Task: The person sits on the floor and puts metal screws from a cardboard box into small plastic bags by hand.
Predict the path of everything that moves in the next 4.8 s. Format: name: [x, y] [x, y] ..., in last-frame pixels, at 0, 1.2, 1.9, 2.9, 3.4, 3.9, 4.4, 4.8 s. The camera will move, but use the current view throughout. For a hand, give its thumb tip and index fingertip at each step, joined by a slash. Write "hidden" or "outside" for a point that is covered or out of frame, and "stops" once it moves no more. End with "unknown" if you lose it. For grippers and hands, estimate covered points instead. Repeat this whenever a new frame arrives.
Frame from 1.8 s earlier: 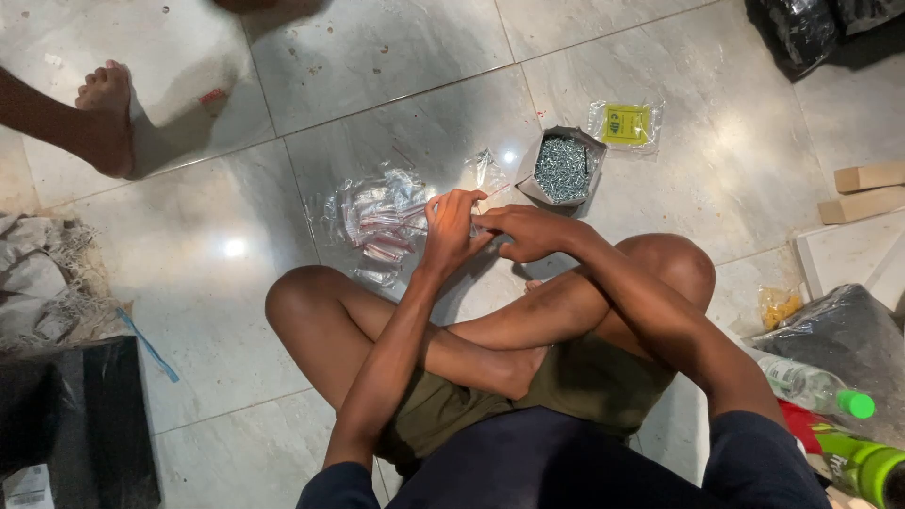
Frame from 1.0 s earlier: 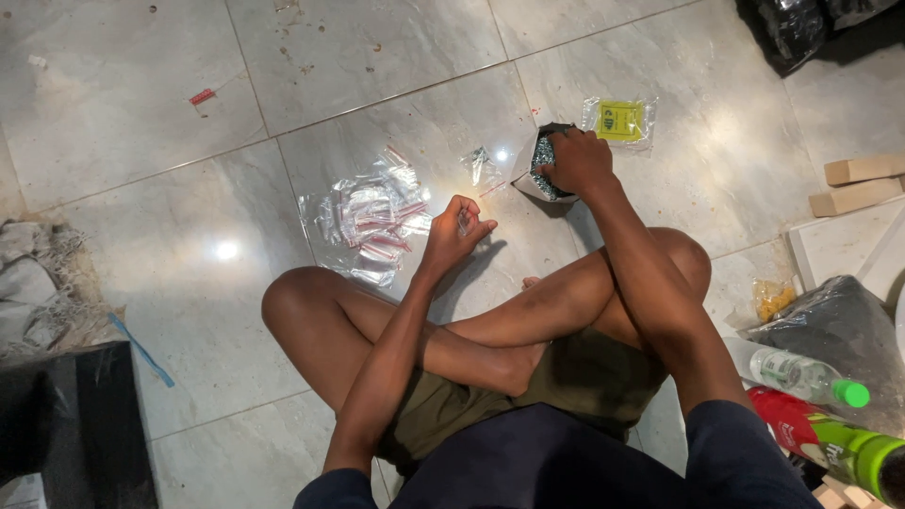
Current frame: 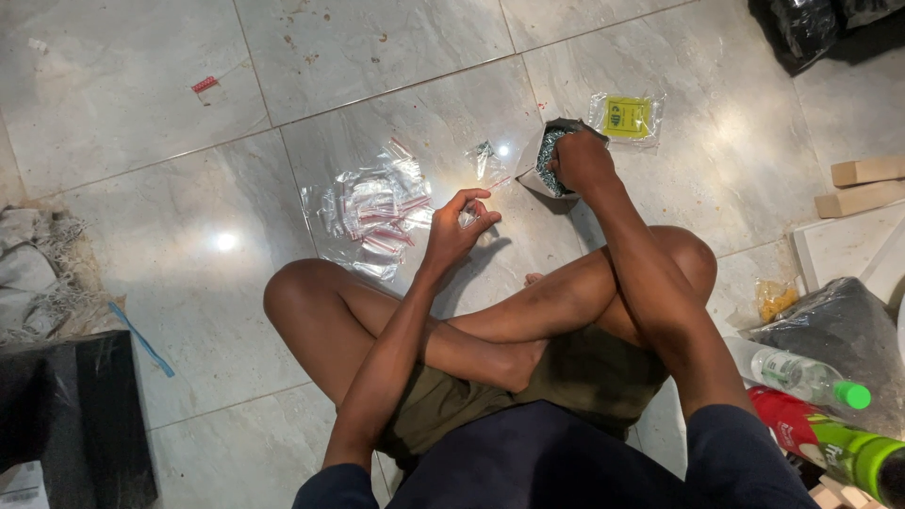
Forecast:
right hand: [556, 162]/[559, 159] [495, 201]/[486, 193] [552, 168]/[556, 152] [558, 158]/[560, 165] [486, 222]/[487, 220] [555, 158]/[556, 145] [546, 159]/[548, 158] [556, 155]/[553, 154]

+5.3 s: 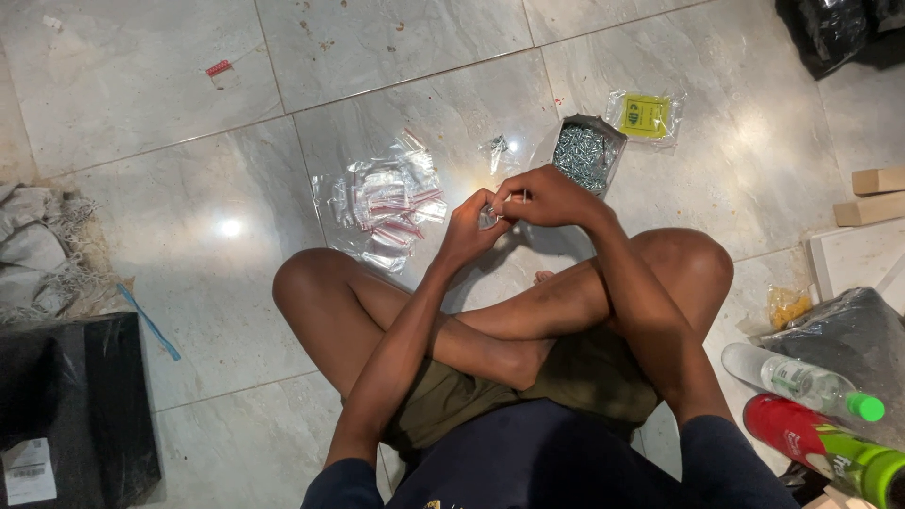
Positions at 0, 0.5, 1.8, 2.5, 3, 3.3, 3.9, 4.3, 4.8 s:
right hand: [504, 210]/[499, 208] [569, 166]/[573, 149] [562, 152]/[557, 148] [571, 158]/[568, 149] [567, 163]/[563, 167] [572, 165]/[566, 169] [569, 151]/[568, 147] [488, 219]/[484, 213] [571, 158]/[569, 144]

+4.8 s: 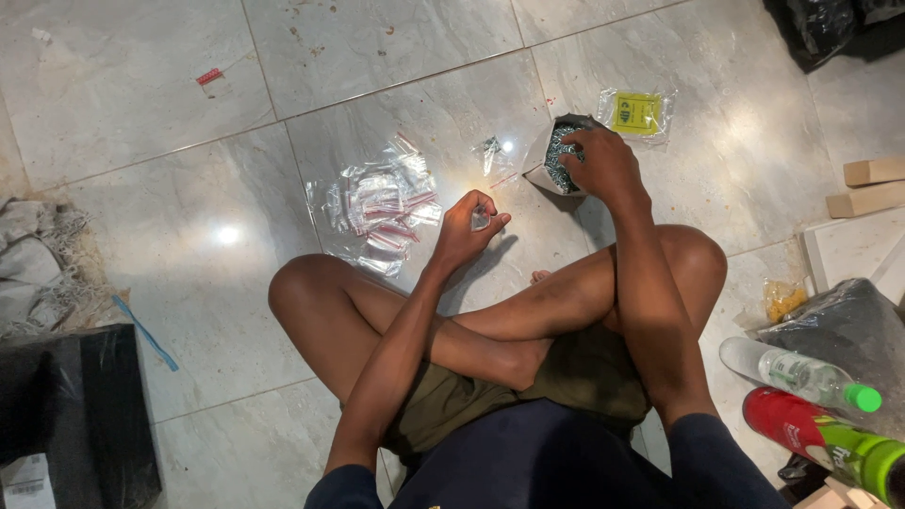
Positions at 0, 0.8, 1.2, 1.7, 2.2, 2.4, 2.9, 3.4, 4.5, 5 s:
small clear zip bag: [481, 219] [480, 220] [480, 218] [479, 218] [478, 232] [484, 214] [480, 217] [474, 220] [479, 168] [479, 168]
small clear zip bag: hidden hidden hidden hidden hidden hidden hidden hidden [401, 200] [465, 232]
left hand: [508, 218]/[491, 213] [507, 218]/[490, 215] [506, 219]/[491, 213] [503, 218]/[485, 214] [483, 234]/[503, 197] [483, 205]/[482, 194] [479, 193]/[476, 192] [475, 195]/[472, 199] [407, 204]/[407, 207] [472, 226]/[461, 210]
right hand: [563, 156]/[561, 142] [568, 155]/[563, 153] [504, 201]/[494, 197] [498, 198]/[477, 196] [491, 219]/[491, 211] [502, 206]/[502, 199] [493, 206]/[492, 193] [487, 209]/[492, 207] [522, 189]/[520, 186] [473, 224]/[474, 219]

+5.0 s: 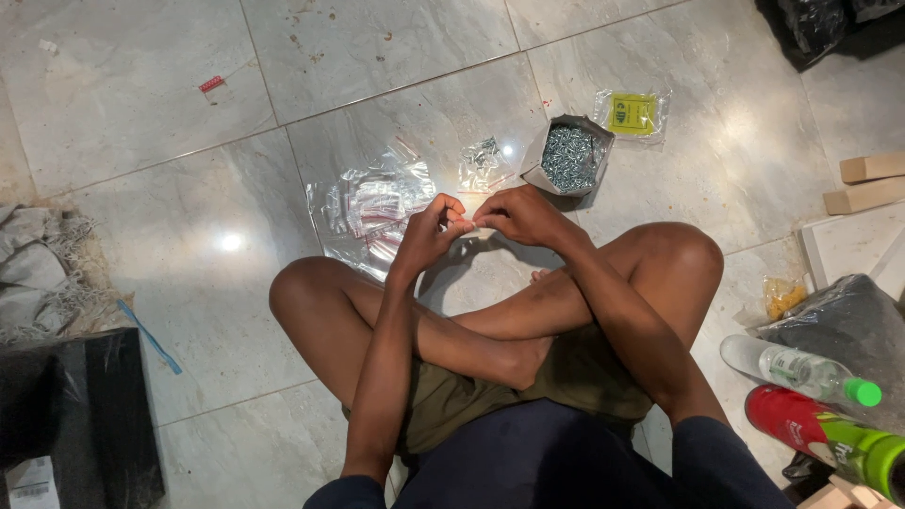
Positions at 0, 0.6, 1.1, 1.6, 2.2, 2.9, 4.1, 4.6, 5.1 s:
small clear zip bag: [467, 233] [481, 230] [492, 239] [487, 248] [467, 216] [467, 216] [471, 221] stops
left hand: [474, 228]/[462, 212] [475, 220]/[479, 199] [475, 223]/[479, 216] [474, 231]/[471, 234] [489, 235]/[464, 172] [499, 223]/[474, 201] [498, 223]/[482, 217] stops
right hand: [475, 225]/[475, 221] [477, 219]/[484, 204] [482, 213]/[488, 210] [483, 224]/[495, 226] [497, 233]/[469, 213] [559, 166]/[544, 151] [566, 153]/[563, 152] [480, 225]/[468, 222] [484, 217]/[474, 212]

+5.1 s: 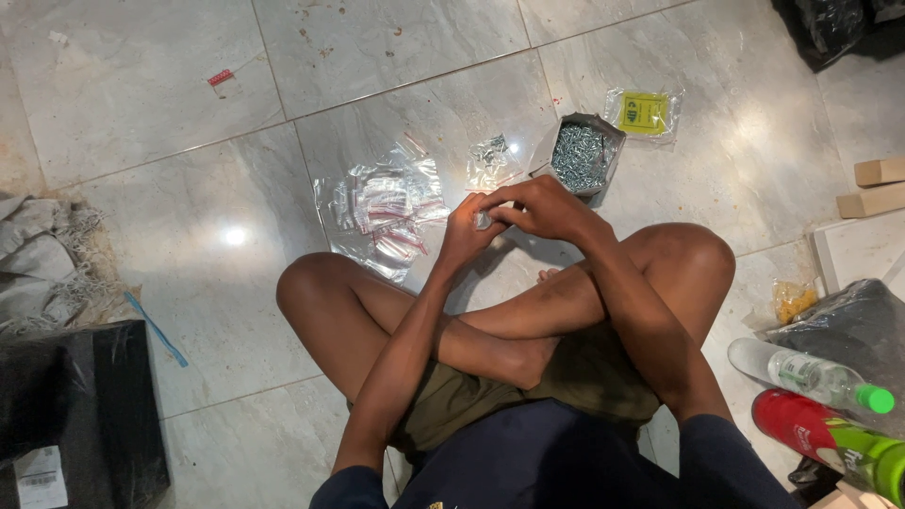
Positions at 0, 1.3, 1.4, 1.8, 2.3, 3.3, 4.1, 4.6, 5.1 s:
right hand: [493, 214]/[484, 209] [566, 173]/[566, 177] [567, 173]/[566, 177] [568, 170]/[569, 181] [563, 170]/[567, 183] [566, 158]/[569, 153] [483, 211]/[477, 207] [551, 151]/[538, 143] [564, 165]/[558, 168]

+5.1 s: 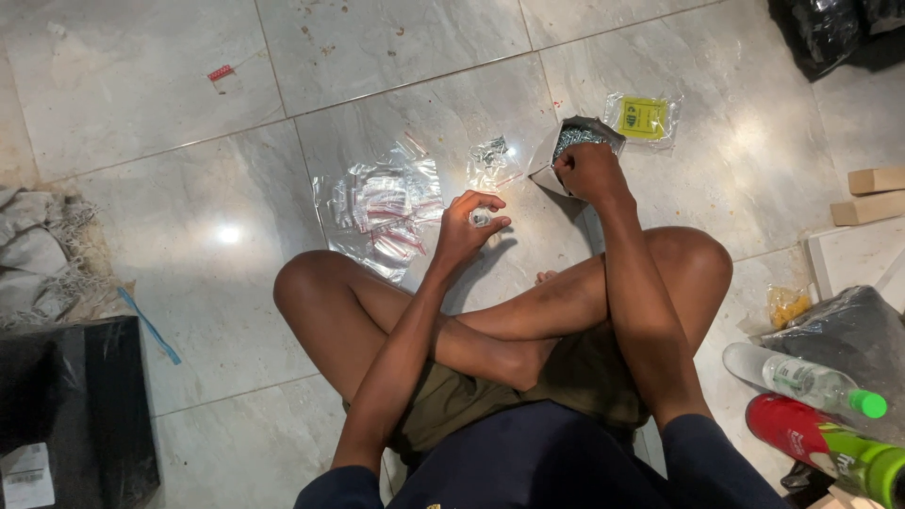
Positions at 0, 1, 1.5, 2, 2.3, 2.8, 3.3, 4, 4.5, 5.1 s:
right hand: [565, 167]/[559, 170] [531, 172]/[528, 164] [505, 188]/[499, 182] [564, 165]/[557, 158] [562, 158]/[557, 154] [558, 162]/[557, 164] [526, 164]/[521, 159] [573, 152]/[569, 143] [560, 160]/[557, 160] [559, 164]/[559, 168]

